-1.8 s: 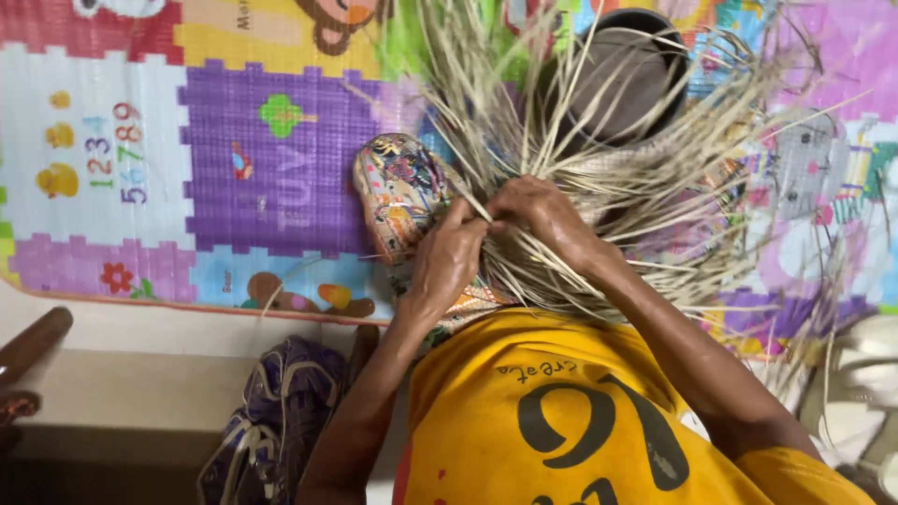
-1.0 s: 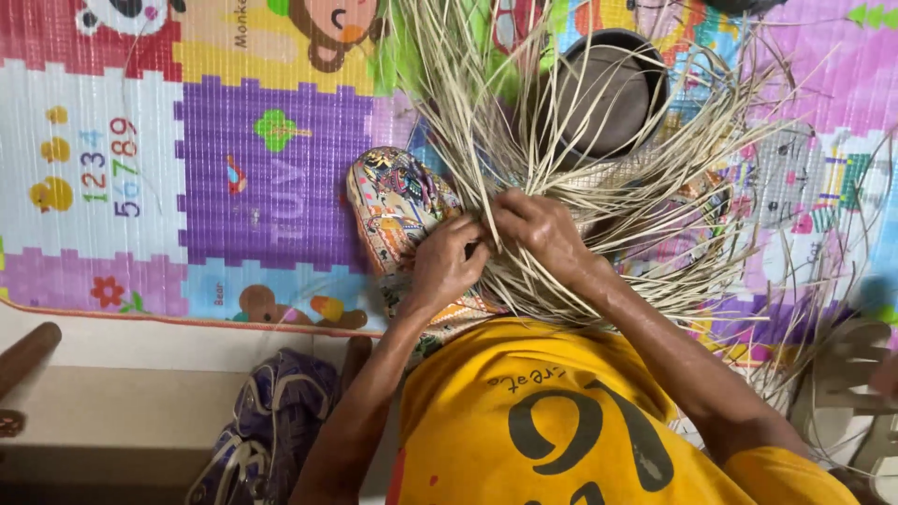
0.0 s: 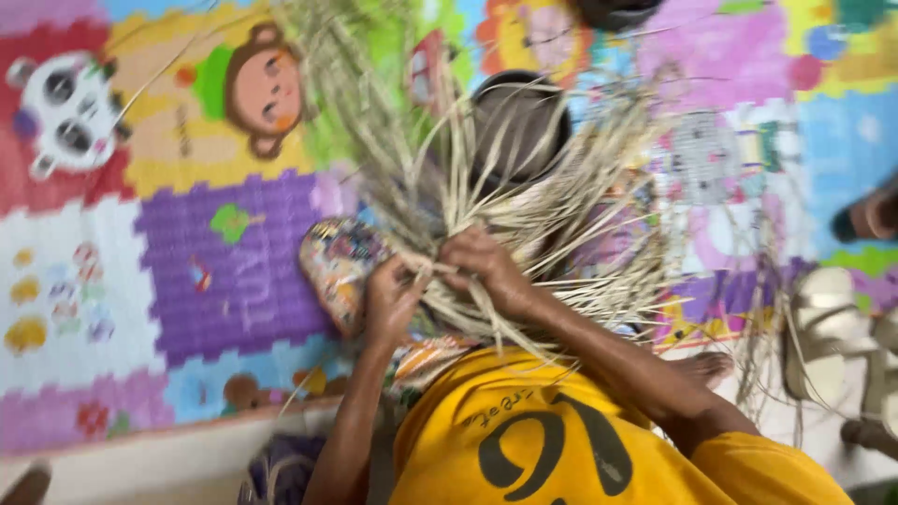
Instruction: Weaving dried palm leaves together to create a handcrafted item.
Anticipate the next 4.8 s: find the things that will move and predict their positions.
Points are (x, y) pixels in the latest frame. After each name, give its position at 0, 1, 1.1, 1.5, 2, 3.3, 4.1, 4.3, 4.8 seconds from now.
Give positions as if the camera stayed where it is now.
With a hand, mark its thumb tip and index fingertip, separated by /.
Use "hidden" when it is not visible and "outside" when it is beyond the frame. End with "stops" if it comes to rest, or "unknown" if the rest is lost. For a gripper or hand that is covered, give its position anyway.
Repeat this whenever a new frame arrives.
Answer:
partly woven palm-leaf piece with long loose strands: (452, 258) (444, 228) (439, 222) (442, 224) (440, 219) (457, 235) (452, 233) stops
left hand: (428, 278)/(425, 266) (423, 247)/(428, 237) (413, 245)/(419, 231) (412, 238)/(417, 226) (428, 236)/(423, 228) (440, 256)/(436, 250) (429, 245)/(434, 244) (431, 259)/(429, 245) (422, 248)/(420, 243)
right hand: (439, 277)/(443, 273) (438, 240)/(428, 220) (436, 236)/(425, 223) (439, 245)/(438, 249) (418, 223)/(416, 220) (459, 218)/(455, 197) (448, 239)/(443, 236) (436, 227)/(439, 229) (447, 227)/(449, 224)

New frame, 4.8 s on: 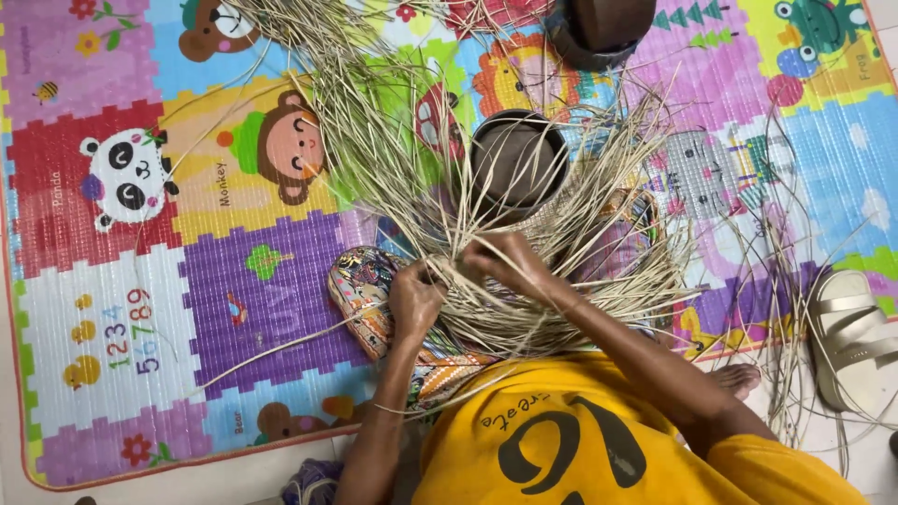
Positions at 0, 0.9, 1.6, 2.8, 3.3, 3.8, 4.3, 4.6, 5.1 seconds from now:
left hand: (441, 285)/(440, 280) (464, 271)/(459, 279) (455, 261)/(446, 264) (427, 280)/(430, 285) (432, 279)/(430, 270) (440, 278)/(436, 271) (421, 276)/(416, 265) (428, 279)/(429, 272) (450, 269)/(446, 271)
right hand: (463, 264)/(465, 261) (486, 280)/(476, 263) unknown

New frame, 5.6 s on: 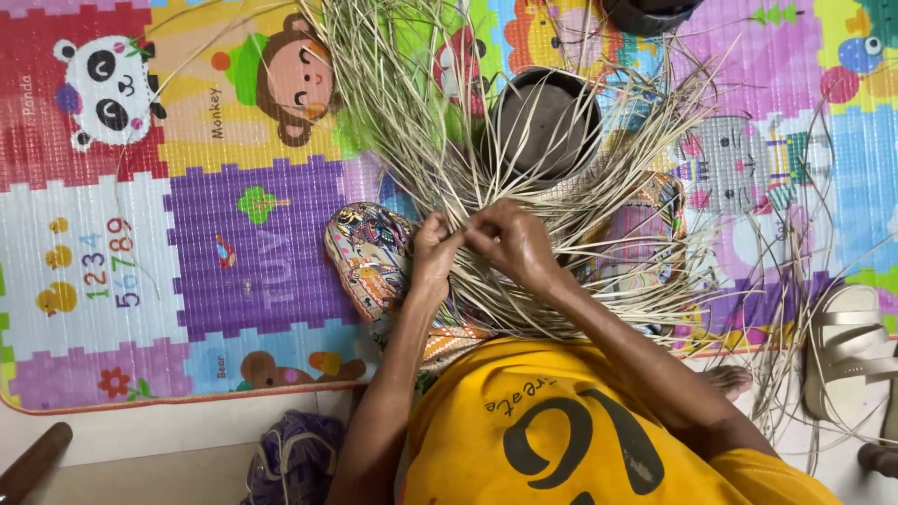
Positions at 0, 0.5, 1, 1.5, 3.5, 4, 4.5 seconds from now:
left hand: (464, 225)/(455, 214) (467, 286)/(466, 280) (435, 247)/(414, 250) (276, 279)/(258, 299) (447, 249)/(450, 250) (453, 254)/(458, 253) (467, 246)/(471, 252)
right hand: (463, 238)/(469, 232) (486, 223)/(485, 217) (466, 237)/(463, 227) (462, 233)/(461, 227) (457, 245)/(455, 238) (458, 254)/(462, 253) (481, 244)/(472, 247)

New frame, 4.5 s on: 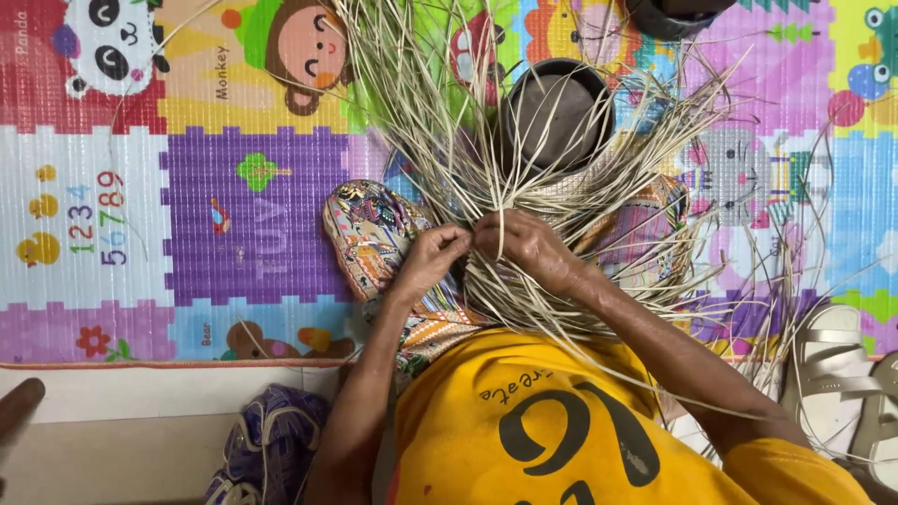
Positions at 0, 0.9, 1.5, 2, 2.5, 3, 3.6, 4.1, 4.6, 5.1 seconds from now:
partly woven palm-leaf piece with long loose strands: (491, 229) (491, 227) (471, 203) (471, 199) (461, 203) (468, 208) (479, 226) (473, 219) (473, 219) (480, 214)
left hand: (471, 242)/(474, 249) (468, 235)/(473, 242) (452, 214)/(456, 213) (450, 200)/(452, 207) (448, 219)/(445, 211) (443, 212)/(444, 207) (466, 232)/(464, 240) (453, 218)/(454, 216) (453, 215)/(455, 230) (457, 225)/(458, 218)
right hand: (486, 240)/(476, 244) (490, 248)/(482, 246) (464, 204)/(462, 196) (468, 192)/(452, 210) (452, 194)/(447, 202) (462, 226)/(464, 215) (464, 202)/(461, 195) (465, 225)/(468, 220) (487, 228)/(468, 220) (479, 196)/(486, 194)

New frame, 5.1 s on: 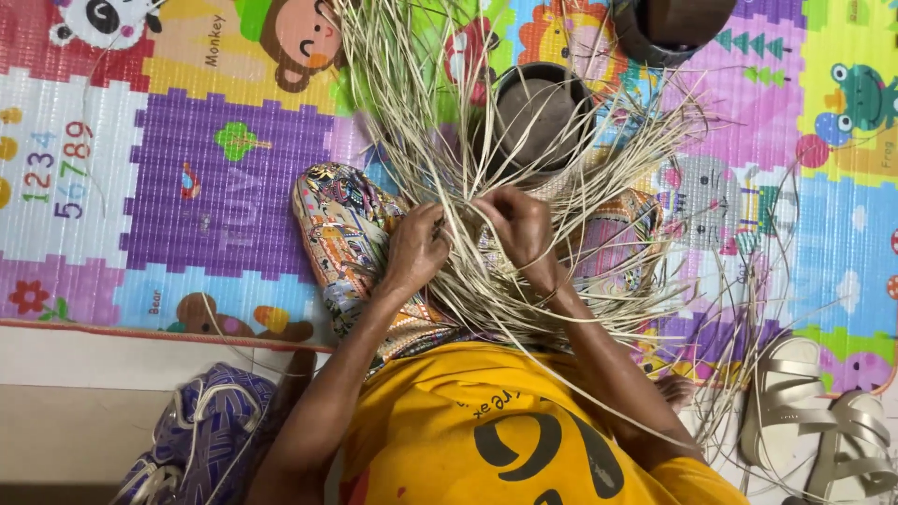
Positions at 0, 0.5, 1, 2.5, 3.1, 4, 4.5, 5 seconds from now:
partly woven palm-leaf piece with long loose strands: (470, 224) (465, 230) (468, 228) (466, 228) (444, 228) stops
left hand: (446, 233)/(447, 226) (448, 224)/(447, 230) (445, 219)/(444, 232) (449, 223)/(446, 220) (316, 116)/(319, 124) (431, 230)/(424, 235) (422, 224)/(418, 215) (439, 235)/(444, 221)
right hand: (472, 206)/(479, 205) (465, 218)/(474, 215) (456, 233)/(467, 228) (572, 322)/(560, 290) (440, 272)/(458, 281) (436, 265)/(454, 276) (441, 249)/(466, 226) (441, 260)/(442, 256)

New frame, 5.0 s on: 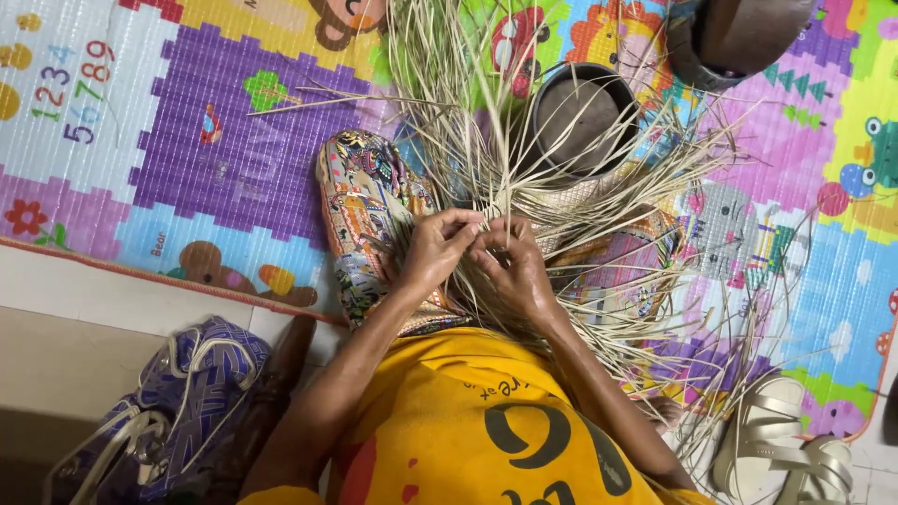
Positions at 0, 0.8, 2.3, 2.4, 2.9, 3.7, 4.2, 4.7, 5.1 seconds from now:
partly woven palm-leaf piece with long loose strands: (488, 227) (510, 239) (506, 241) (510, 237) (505, 245) (506, 254) (526, 267) (545, 266) (549, 268)
left hand: (475, 232)/(483, 219) (493, 217)/(494, 223) (489, 211)/(488, 237) (500, 204)/(497, 232) (496, 230)/(475, 247) (494, 229)/(481, 261) (517, 270)/(504, 263) (526, 255)/(521, 253) (545, 268)/(538, 267)
right hand: (472, 257)/(474, 253) (625, 269)/(626, 249) (485, 282)/(511, 236) (491, 270)/(505, 237) (676, 375)/(673, 338) (502, 296)/(504, 280) (511, 301)/(513, 277) (554, 295)/(553, 275) (553, 275)/(551, 258)

